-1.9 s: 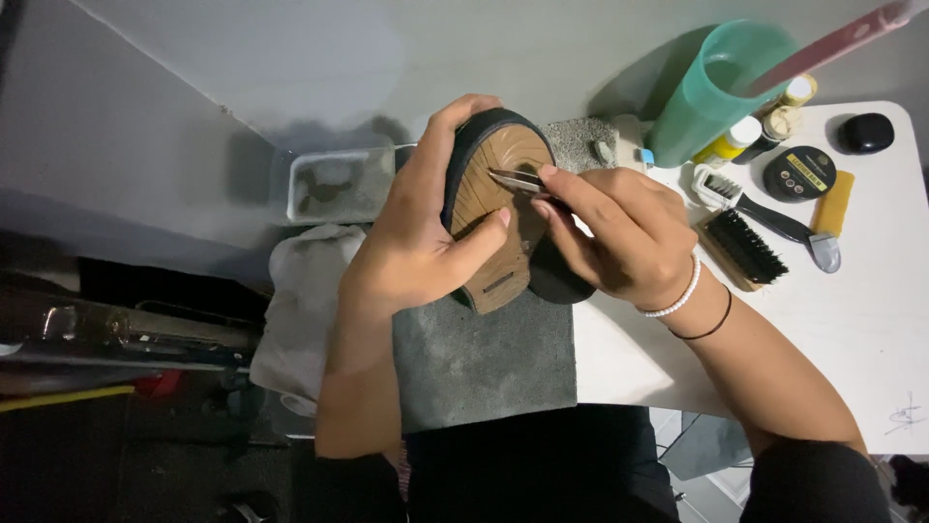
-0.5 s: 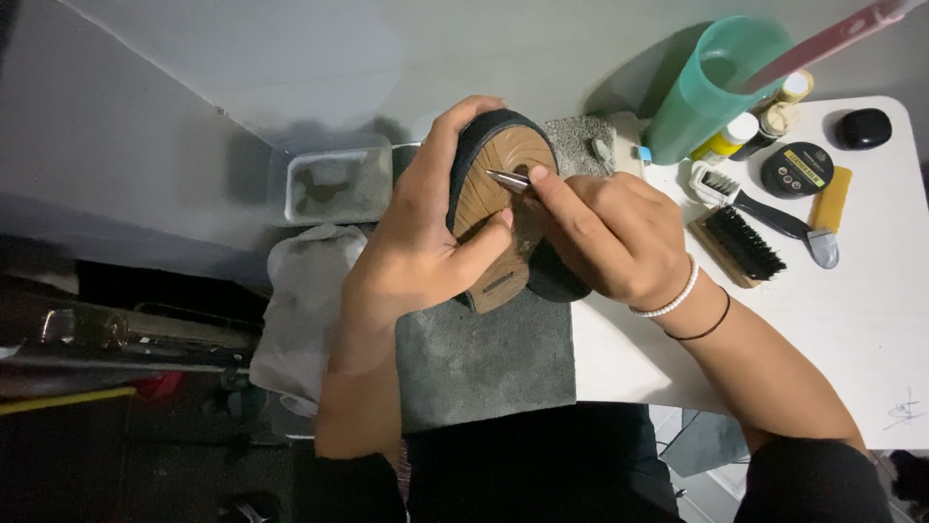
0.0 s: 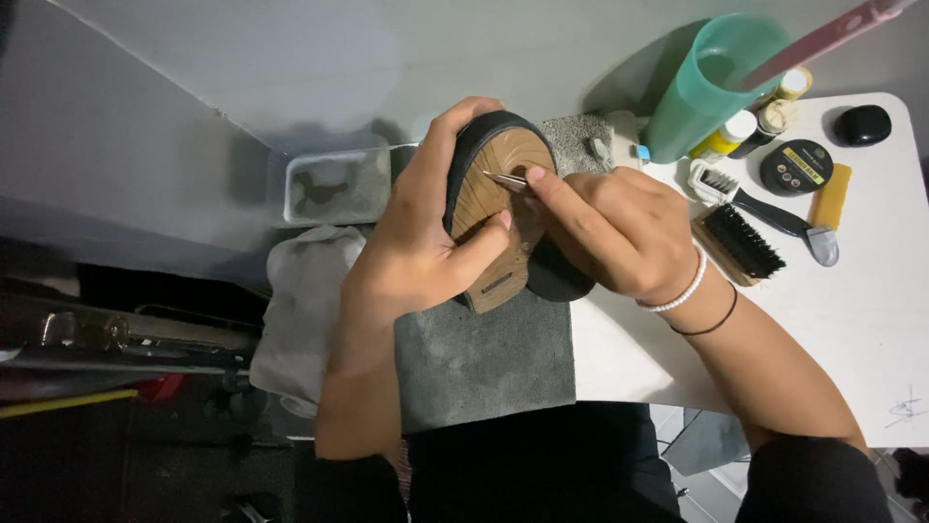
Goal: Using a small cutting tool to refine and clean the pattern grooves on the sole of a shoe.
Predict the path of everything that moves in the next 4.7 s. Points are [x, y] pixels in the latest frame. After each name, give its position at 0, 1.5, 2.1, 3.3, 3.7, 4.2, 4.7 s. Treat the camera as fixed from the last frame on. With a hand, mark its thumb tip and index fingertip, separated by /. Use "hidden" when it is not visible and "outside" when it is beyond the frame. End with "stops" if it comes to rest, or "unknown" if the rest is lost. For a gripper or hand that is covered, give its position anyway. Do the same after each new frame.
thread snips with dark handle: [533, 186] [538, 184] [541, 187] [551, 184] [545, 191] stops
right hand: [546, 189]/[539, 172] [537, 198]/[541, 168] [533, 196]/[537, 164] [535, 192]/[538, 159] [531, 201]/[535, 167] stops

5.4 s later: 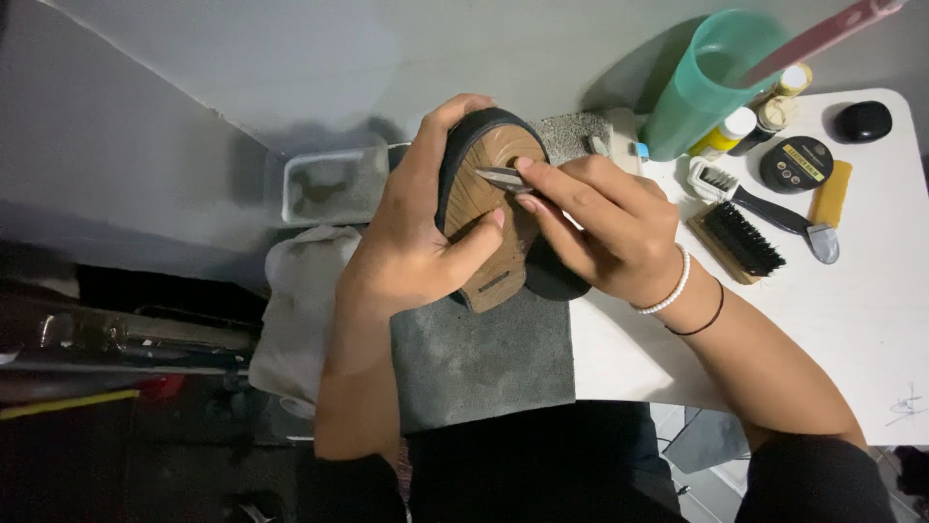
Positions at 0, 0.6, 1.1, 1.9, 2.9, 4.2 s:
black shoe with tan sole: [492, 205] [496, 206] [497, 207] [534, 205] [505, 210] [510, 217]
thread snips with dark handle: [528, 185] [524, 186] [571, 172] [587, 260] [574, 177] [545, 194]
left hand: [498, 207]/[486, 109] [499, 212]/[489, 112] [503, 214]/[491, 115] [563, 242]/[548, 136] [522, 213]/[512, 118] [527, 229]/[528, 136]
right hand: [530, 194]/[528, 166] [545, 191]/[532, 174] [562, 185]/[570, 144] [548, 213]/[549, 194] [562, 195]/[567, 143] [572, 194]/[555, 177]

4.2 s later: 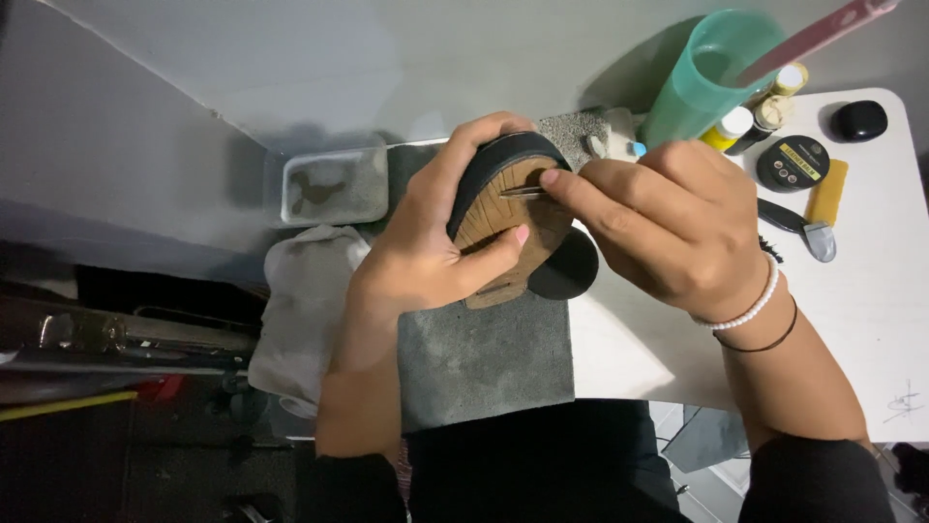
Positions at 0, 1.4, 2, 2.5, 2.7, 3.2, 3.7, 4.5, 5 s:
thread snips with dark handle: [544, 190] [555, 185] [553, 182] [553, 180] [552, 178] [547, 180] [557, 175] [547, 178] [541, 183]
right hand: [571, 191]/[554, 174] [555, 194]/[553, 166] [555, 191]/[549, 161] [556, 185]/[550, 161] [556, 188]/[549, 160] [553, 186]/[547, 161] [561, 185]/[555, 158] [555, 188]/[545, 162] [577, 176]/[548, 167]

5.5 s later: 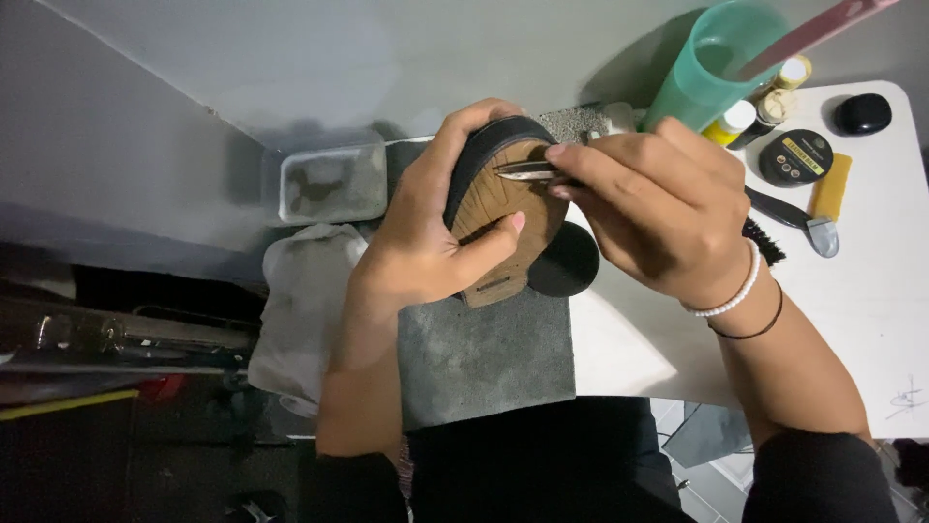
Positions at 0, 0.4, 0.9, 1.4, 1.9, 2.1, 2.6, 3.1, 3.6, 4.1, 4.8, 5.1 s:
black shoe with tan sole: [507, 205] [505, 203] [498, 199] [482, 202] [457, 203] [455, 208] [457, 194] [472, 196] [472, 187] stops
thread snips with dark handle: [556, 171] [571, 162] [589, 154] [615, 139] [631, 125] [621, 127] [558, 155] [553, 155] [542, 158] [528, 175] [534, 173] [541, 165]
left hand: [517, 214]/[513, 120] [519, 209]/[512, 117] [517, 195]/[499, 107] [501, 198]/[486, 107] [476, 195]/[447, 89] [477, 215]/[447, 91] [471, 178]/[425, 60] [486, 210]/[452, 74] [481, 195]/[455, 103] [490, 198]/[460, 113] [497, 202]/[453, 124] [494, 201]/[452, 116]
right hand: [561, 180]/[558, 152] [572, 172]/[573, 140] [578, 164]/[593, 118] [603, 152]/[614, 99] [620, 134]/[632, 91] [606, 138]/[620, 94] [561, 161]/[560, 138] [561, 162]/[556, 142] [548, 170]/[546, 150] [533, 187]/[524, 162] [532, 186]/[529, 163] [539, 174]/[537, 154]

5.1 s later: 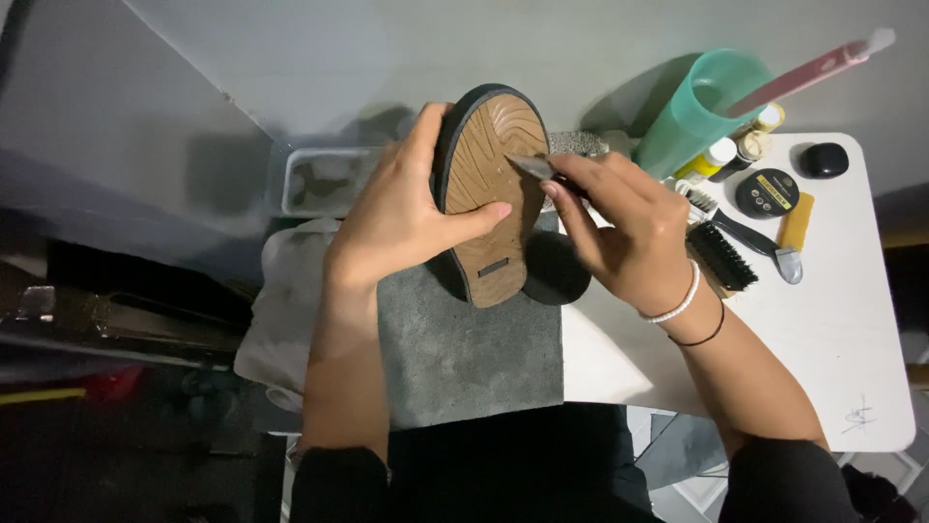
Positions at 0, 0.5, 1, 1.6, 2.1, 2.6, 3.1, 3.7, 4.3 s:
thread snips with dark handle: [555, 174] [554, 173] [548, 181] [551, 176] [541, 185] [541, 185] [568, 160] [574, 156] [563, 171]
left hand: [508, 204]/[473, 124] [508, 205]/[473, 123] [507, 206]/[468, 121] [507, 208]/[468, 121] [510, 208]/[473, 127] [511, 208]/[474, 125] [515, 208]/[478, 128] [515, 215]/[483, 130] [521, 219]/[488, 132]
right hand: [552, 183]/[552, 164] [551, 184]/[554, 164] [547, 193]/[547, 170] [546, 188]/[546, 162] [546, 199]/[541, 173] [544, 196]/[542, 172] [568, 170]/[569, 152] [573, 171]/[578, 143] [567, 183]/[566, 160]

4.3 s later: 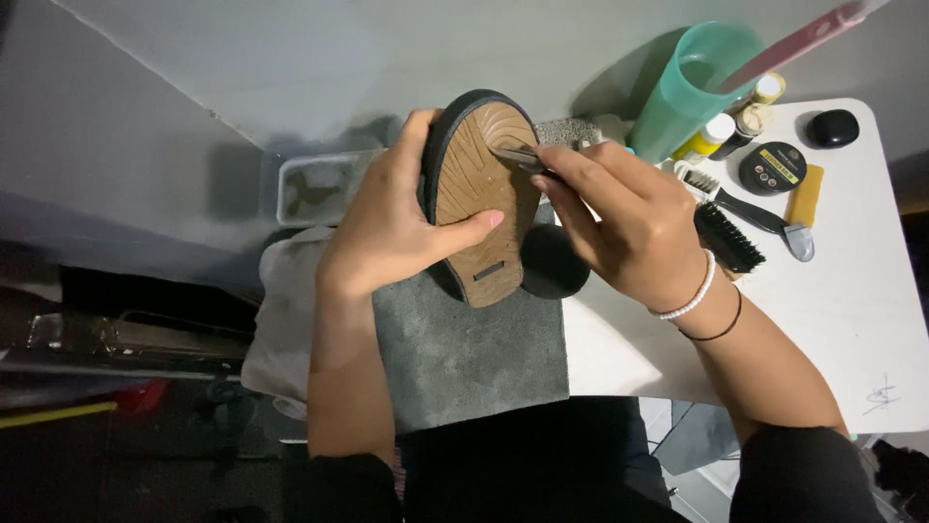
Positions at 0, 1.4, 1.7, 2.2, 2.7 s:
black shoe with tan sole: [482, 195] [459, 192] [439, 198] [439, 196] [425, 180]
thread snips with dark handle: [541, 164] [608, 168] [603, 279] [607, 317] [621, 306]
left hand: [503, 216]/[463, 129] [473, 191]/[438, 79] [434, 145]/[411, 81] [391, 134]/[409, 82] [359, 121]/[403, 108]
right hand: [547, 177]/[543, 153] [587, 186]/[602, 146] [595, 301]/[597, 251] [599, 325]/[608, 304] [605, 306]/[624, 276]

